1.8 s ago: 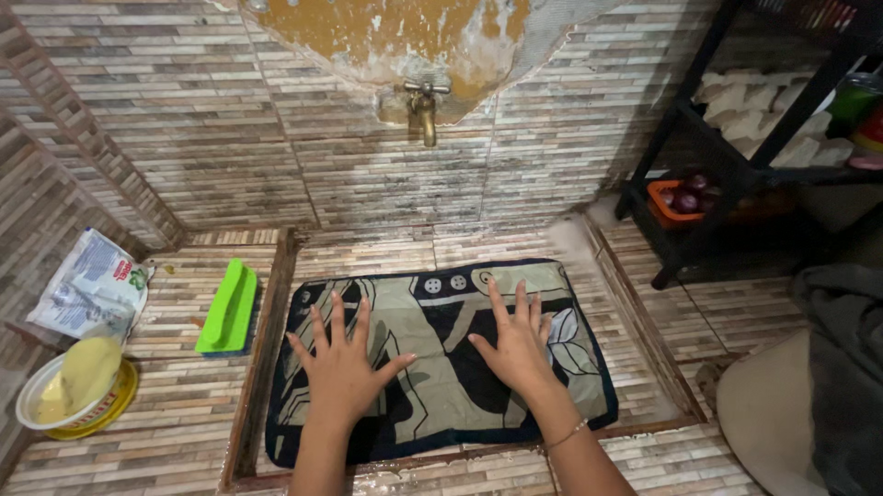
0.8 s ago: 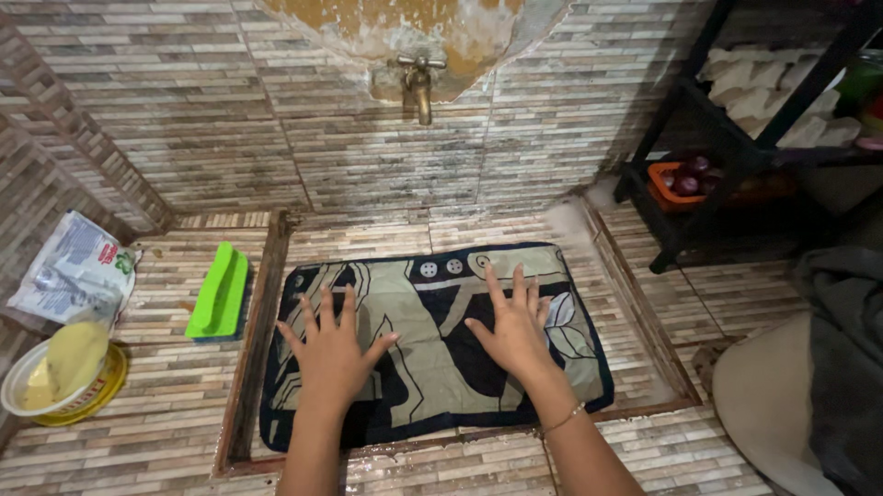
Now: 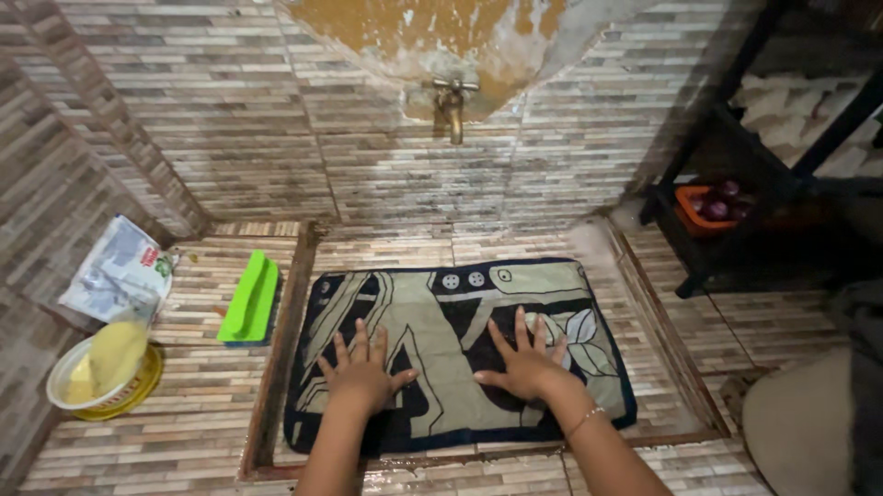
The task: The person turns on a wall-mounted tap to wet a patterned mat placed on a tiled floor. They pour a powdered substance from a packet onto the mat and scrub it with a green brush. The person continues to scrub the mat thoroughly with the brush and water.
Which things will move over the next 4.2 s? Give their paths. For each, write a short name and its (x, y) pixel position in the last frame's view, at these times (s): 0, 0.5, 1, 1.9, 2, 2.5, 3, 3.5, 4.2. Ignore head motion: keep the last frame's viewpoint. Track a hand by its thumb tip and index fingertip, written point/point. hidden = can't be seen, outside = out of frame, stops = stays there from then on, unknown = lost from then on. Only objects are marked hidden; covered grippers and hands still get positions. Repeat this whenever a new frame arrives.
patterned black and beige mat: (455, 353) (453, 328) (457, 327) (459, 335) stops
left hand: (416, 372)/(380, 327) (416, 350)/(381, 307) (389, 331)/(352, 301) (393, 338)/(350, 305) (394, 338)/(350, 306) (396, 339)/(353, 305) (393, 339)/(351, 305) (445, 222)/(451, 212) (419, 216)/(422, 218)
right hand: (476, 379)/(491, 323) (475, 351)/(489, 303) (497, 322)/(524, 286) (446, 88)/(490, 75) (446, 60)/(474, 85) (424, 79)/(443, 90) (441, 117)/(453, 109) (452, 97)/(470, 80) (457, 182)/(443, 180)

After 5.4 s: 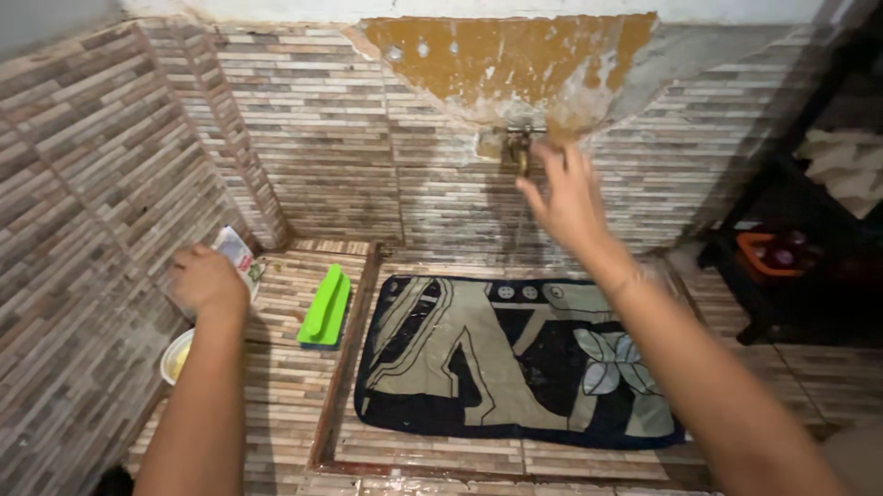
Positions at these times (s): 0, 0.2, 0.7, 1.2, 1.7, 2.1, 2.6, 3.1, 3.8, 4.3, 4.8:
white detergent packet: (235, 259) (234, 263) (304, 229) (553, 264) (575, 278) (569, 279) (570, 293) (561, 305) (551, 285) (561, 284) (559, 287)
left hand: (208, 256)/(195, 253) (217, 270)/(193, 263) (274, 215)/(269, 216) (518, 258)/(513, 245) (534, 276)/(528, 265) (528, 280)/(516, 272) (536, 288)/(532, 289) (533, 292)/(530, 290) (541, 272)/(541, 269) (544, 274)/(545, 278) (543, 272)/(543, 270)
right hand: (520, 185)/(537, 149) (545, 235)/(561, 207) (530, 281)/(525, 276) (534, 290)/(531, 267) (573, 310)/(581, 278) (573, 309)/(588, 274) (573, 313)/(581, 276) (572, 317)/(571, 245) (559, 303)/(556, 282) (567, 306)/(563, 281) (560, 309)/(558, 289)

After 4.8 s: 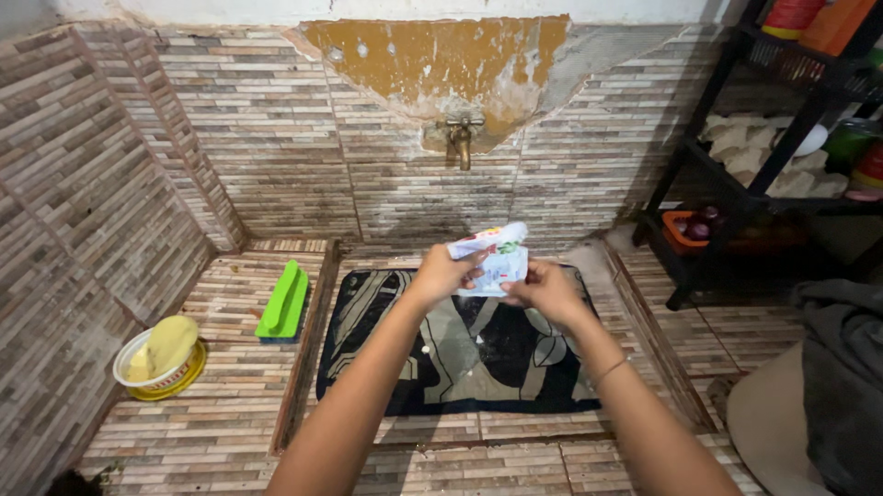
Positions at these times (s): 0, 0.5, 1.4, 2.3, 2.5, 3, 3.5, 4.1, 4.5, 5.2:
white detergent packet: (493, 262) (284, 210) (178, 287) stops
left hand: (485, 256)/(487, 255) (287, 225)/(267, 215) (327, 269)/(308, 260) (415, 318)/(385, 293) (448, 335)/(432, 306) (411, 302)/(372, 288) (419, 300)/(397, 278) (406, 305)/(400, 307) (425, 325)/(390, 301) (452, 332)/(419, 305)
right hand: (504, 289)/(503, 272) (505, 289)/(488, 290) (450, 332)/(450, 320) (520, 317)/(544, 292) (453, 319)/(475, 293) (510, 299)/(535, 278) (503, 337)/(500, 305) (369, 430)/(363, 404) (518, 334)/(539, 301) (461, 312)/(474, 322)

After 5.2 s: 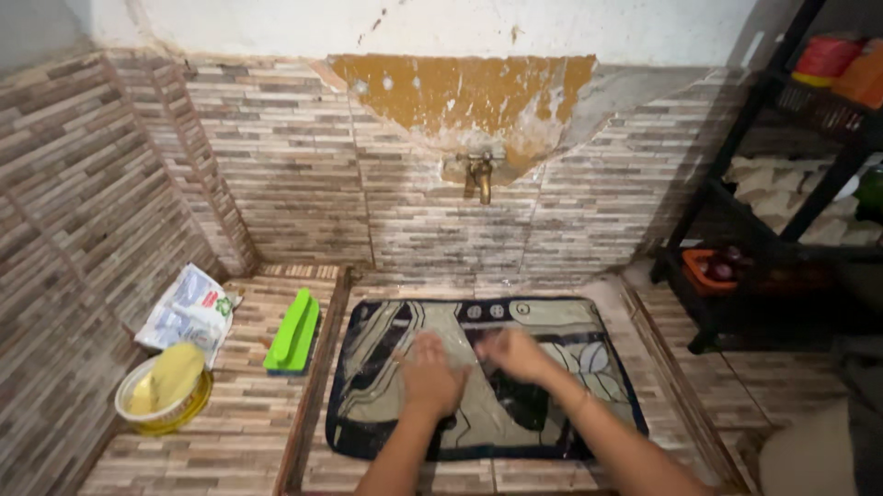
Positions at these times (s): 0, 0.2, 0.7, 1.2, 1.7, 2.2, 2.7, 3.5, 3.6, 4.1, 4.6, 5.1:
left hand: (467, 367)/(433, 336) (468, 366)/(438, 331) (469, 367)/(438, 330) (478, 270)/(480, 261) (439, 301)/(421, 299) (427, 348)/(398, 321) (452, 371)/(414, 325) (450, 372)/(415, 326) (451, 371)/(416, 325) (453, 373)/(417, 327) (427, 360)/(410, 332) (349, 326)/(349, 304)
right hand: (477, 346)/(489, 356) (491, 187)/(475, 191) (461, 147)/(447, 156) (474, 236)/(471, 233) (491, 291)/(495, 286) (501, 353)/(517, 317) (499, 194)/(477, 169) (470, 169)/(487, 157) (461, 164)/(475, 158) (470, 177)/(475, 169) (504, 285)/(519, 253) (428, 422)/(414, 388)

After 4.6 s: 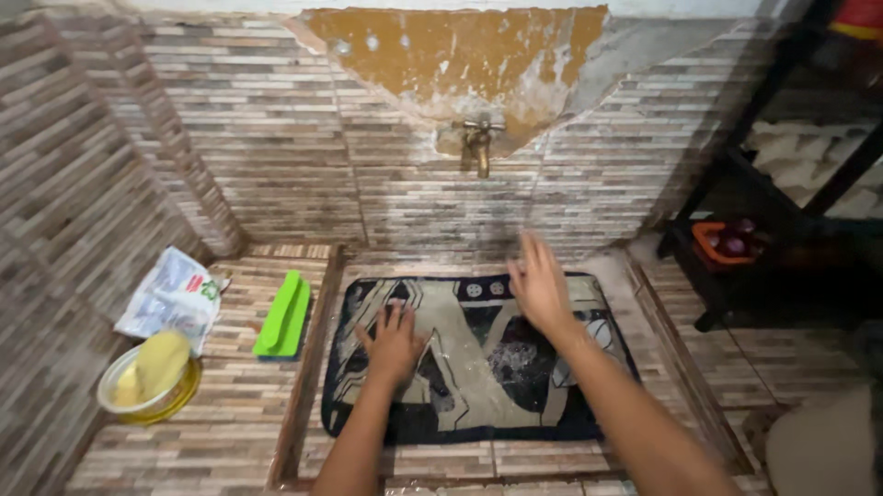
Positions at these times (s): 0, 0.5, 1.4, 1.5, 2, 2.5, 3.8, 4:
green scrub brush: (283, 316) (283, 316) (514, 317) (512, 318) (502, 351) (526, 327) (511, 315) (511, 315)
left hand: (427, 338)/(409, 308) (345, 305)/(345, 282) (418, 342)/(373, 316) (439, 341)/(395, 317) (417, 339)/(378, 309) (436, 347)/(404, 307) (417, 342)/(412, 327) (411, 346)/(408, 327)
right hand: (509, 262)/(525, 228) (429, 403)/(414, 368) (505, 349)/(525, 313) (503, 349)/(531, 318) (540, 410)/(497, 323) (530, 349)/(535, 309) (418, 476)/(425, 457) outside/(399, 477)

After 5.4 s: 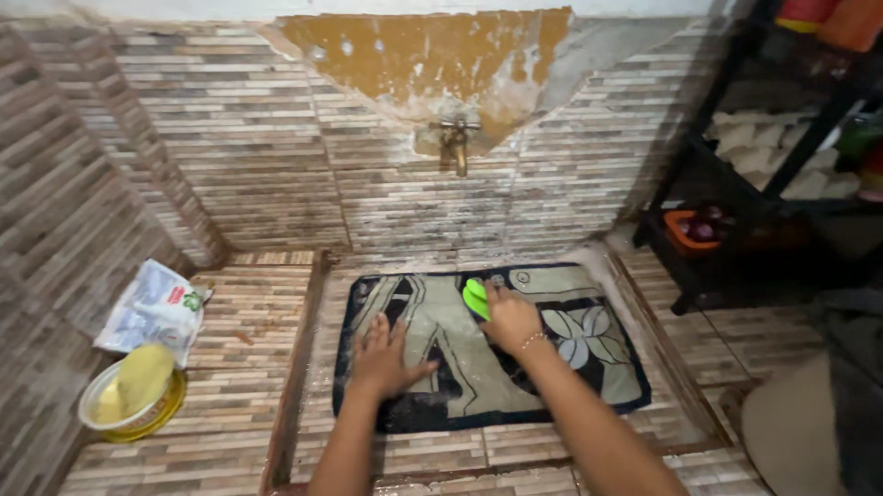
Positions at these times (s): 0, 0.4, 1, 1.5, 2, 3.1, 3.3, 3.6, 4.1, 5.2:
green scrub brush: (483, 303) (550, 287) (415, 305) (433, 315) (510, 279) (532, 311) (533, 310) (532, 310) (529, 311) (458, 313)
left hand: (434, 371)/(399, 321) (426, 380)/(378, 323) (427, 379)/(375, 323) (365, 332)/(337, 334) (355, 337)/(339, 325) (349, 337)/(336, 335) (351, 338)/(336, 336) (352, 337)/(336, 336) (351, 341)/(336, 336) (343, 337)/(342, 323)
right hand: (482, 325)/(488, 276) (530, 306)/(558, 281) (403, 327)/(424, 300) (429, 341)/(440, 294) (491, 293)/(517, 283) (521, 334)/(548, 321) (520, 334)/(546, 322) (518, 333)/(543, 318) (517, 335)/(542, 316) (444, 331)/(467, 328)

